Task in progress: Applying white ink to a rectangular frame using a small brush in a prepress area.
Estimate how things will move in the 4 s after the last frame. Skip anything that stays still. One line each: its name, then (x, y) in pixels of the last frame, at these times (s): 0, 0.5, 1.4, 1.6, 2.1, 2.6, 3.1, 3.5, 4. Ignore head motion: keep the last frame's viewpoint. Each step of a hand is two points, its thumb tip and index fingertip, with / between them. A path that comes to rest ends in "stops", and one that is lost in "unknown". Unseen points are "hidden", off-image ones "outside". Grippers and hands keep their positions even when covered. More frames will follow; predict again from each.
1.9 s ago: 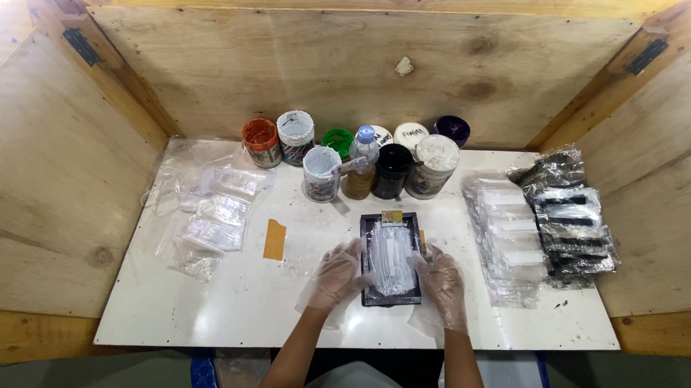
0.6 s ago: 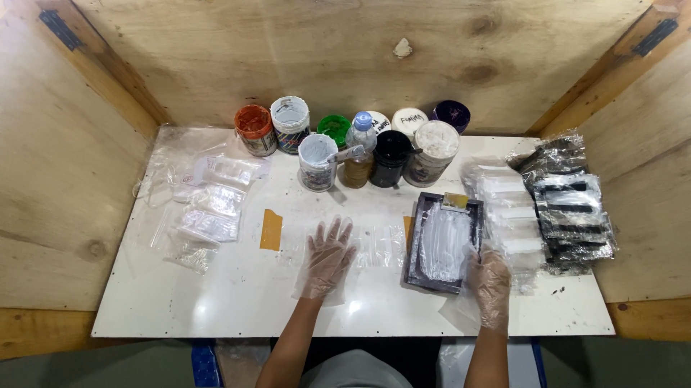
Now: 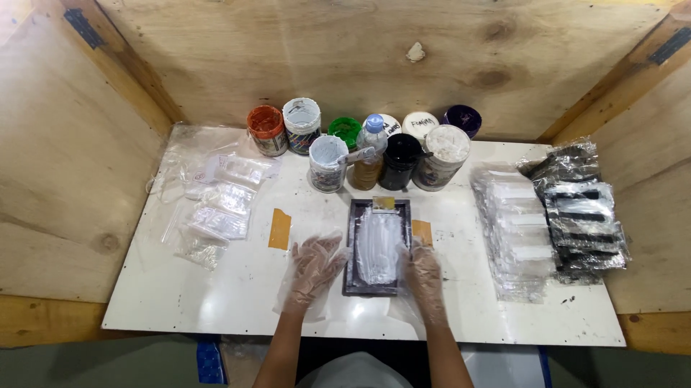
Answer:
black rectangular screen-printing frame: (378, 247) (369, 244) stops
small yellow squeegee: (383, 204) (372, 203) (369, 203) (369, 209) (368, 243) (371, 256) (364, 241) (366, 271) (367, 251)
left hand: (349, 259)/(341, 236) (350, 264)/(327, 242) (348, 266)/(338, 246) (315, 235)/(334, 239) (298, 228)/(326, 229) (297, 226)/(319, 232) (294, 225)/(324, 230) (296, 225)/(318, 231) (297, 230)/(324, 229)
right hand: (398, 255)/(405, 250) (388, 249)/(397, 242) (371, 205)/(370, 188) (373, 214)/(374, 207) (376, 247)/(379, 249) (378, 244)/(384, 256) (371, 243)/(372, 250) (382, 255)/(385, 263) (379, 250)/(384, 251)

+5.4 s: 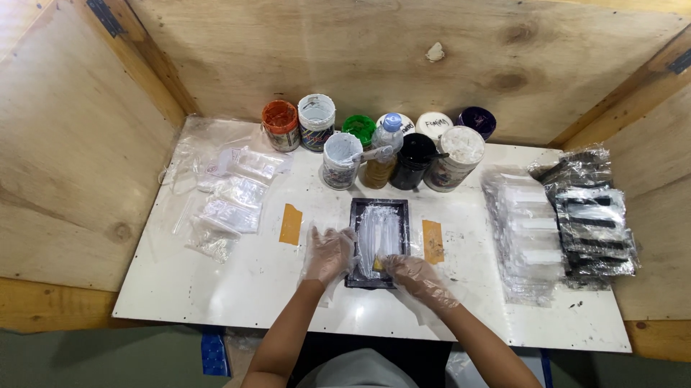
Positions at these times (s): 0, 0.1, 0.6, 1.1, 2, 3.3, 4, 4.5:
small yellow squeegee: (380, 264) (380, 267) (384, 225) (378, 240) (386, 252) (381, 225) (378, 260) (383, 229)
right hand: (390, 273)/(387, 260) (394, 273)/(393, 262) (386, 236)/(390, 237) (402, 245)/(393, 238) (392, 260)/(391, 251) (389, 233)/(393, 227) (385, 256)/(389, 260) (391, 234)/(396, 237)

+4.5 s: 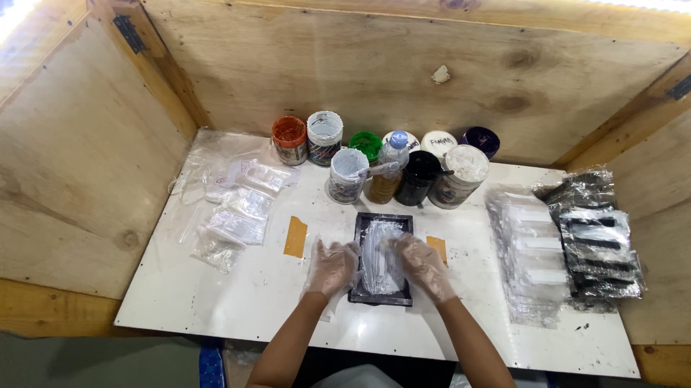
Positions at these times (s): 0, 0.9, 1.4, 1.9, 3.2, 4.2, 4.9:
black rectangular screen-printing frame: (382, 260) (383, 260) (382, 259) (384, 261) (357, 259) (349, 266) (355, 267)
small yellow squeegee: (387, 244) (390, 237) (383, 217) (388, 220) (363, 214) (357, 223) (359, 225)
left hand: (317, 234)/(338, 243) (320, 236)/(335, 244) (317, 237)/(333, 244) (356, 265)/(343, 269) (336, 267)/(338, 262) (327, 274)/(316, 256) (333, 277)/(322, 263)
right hand: (394, 249)/(399, 253) (403, 239)/(403, 238) (390, 221)/(388, 207) (446, 257)/(446, 239) (430, 251)/(423, 261) (430, 254)/(428, 264) (431, 253)/(426, 257)

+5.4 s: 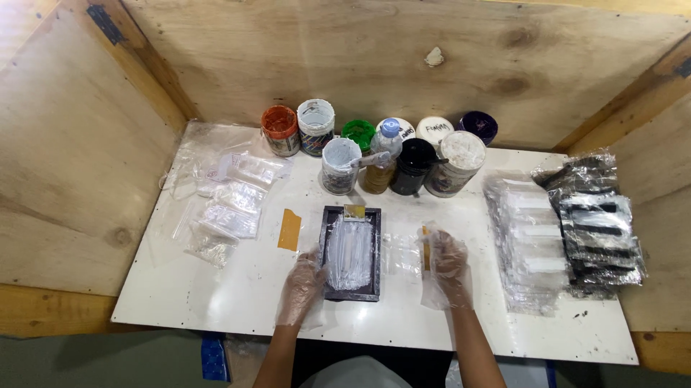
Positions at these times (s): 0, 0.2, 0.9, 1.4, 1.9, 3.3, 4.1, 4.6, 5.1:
small yellow squeegee: (354, 211) (354, 211) (353, 214) (347, 258) (356, 253) (353, 236) (353, 280) (351, 264) (353, 273)
left hand: (330, 270)/(318, 254) (326, 268)/(318, 252) (331, 264)/(330, 235) (330, 262)/(325, 237) (327, 263)/(325, 238) stops
right hand: (423, 240)/(416, 240) (415, 228)/(404, 223) (357, 224)/(354, 220) (358, 262)/(359, 260) (358, 243)/(364, 255) (356, 247)/(357, 246) (365, 271)/(365, 276) (363, 262)/(364, 266) (364, 263)/(375, 267)

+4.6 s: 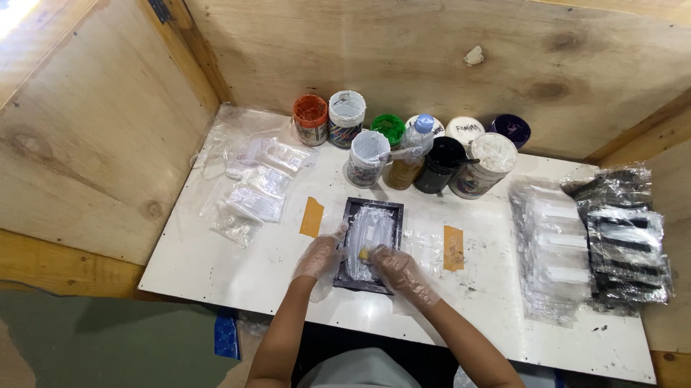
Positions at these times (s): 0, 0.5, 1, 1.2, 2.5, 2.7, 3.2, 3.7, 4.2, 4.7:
small yellow squeegee: (366, 253) (368, 261) (368, 230) (364, 246) (369, 263) (371, 269) (369, 252) (368, 274) (369, 219) (372, 201)
right hand: (378, 253)/(378, 257) (379, 252)/(390, 258) (369, 236)/(373, 235) (367, 248)/(372, 251) (378, 260)/(373, 252) (384, 261)/(380, 256) (378, 257)/(377, 255) (381, 271)/(386, 274) (375, 219)/(379, 223) (379, 204)/(375, 191)

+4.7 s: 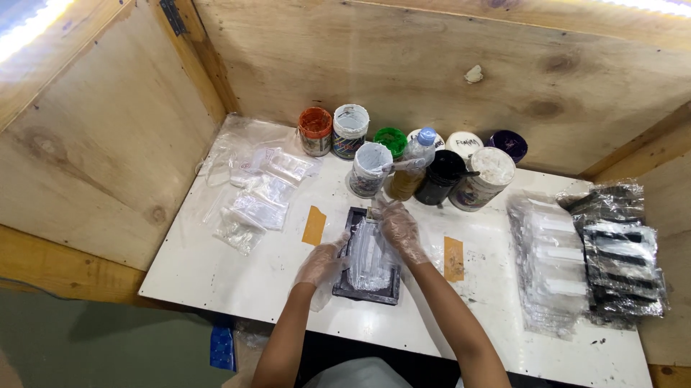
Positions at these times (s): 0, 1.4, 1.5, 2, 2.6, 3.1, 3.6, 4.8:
black rectangular screen-printing frame: (369, 255) (368, 256) (367, 256) (366, 255) (331, 247) (305, 248) (334, 248) (340, 250)
small yellow squeegee: (375, 213) (376, 215) (376, 215) (372, 213) (333, 202) (306, 204) (340, 206) (349, 210)
left hand: (352, 259)/(348, 237) (352, 261)/(337, 240) (350, 261)/(336, 241) (330, 257)/(334, 256) (309, 252)/(304, 251) (279, 256)/(272, 248) (310, 249)/(301, 241) (310, 240)/(312, 235)
right hand: (382, 217)/(379, 204) (446, 246)/(444, 246) (438, 253)/(438, 253) (434, 255)/(438, 254) (431, 254)/(432, 250) (439, 250)/(438, 249) (444, 248)/(443, 251) (452, 250)/(451, 248)

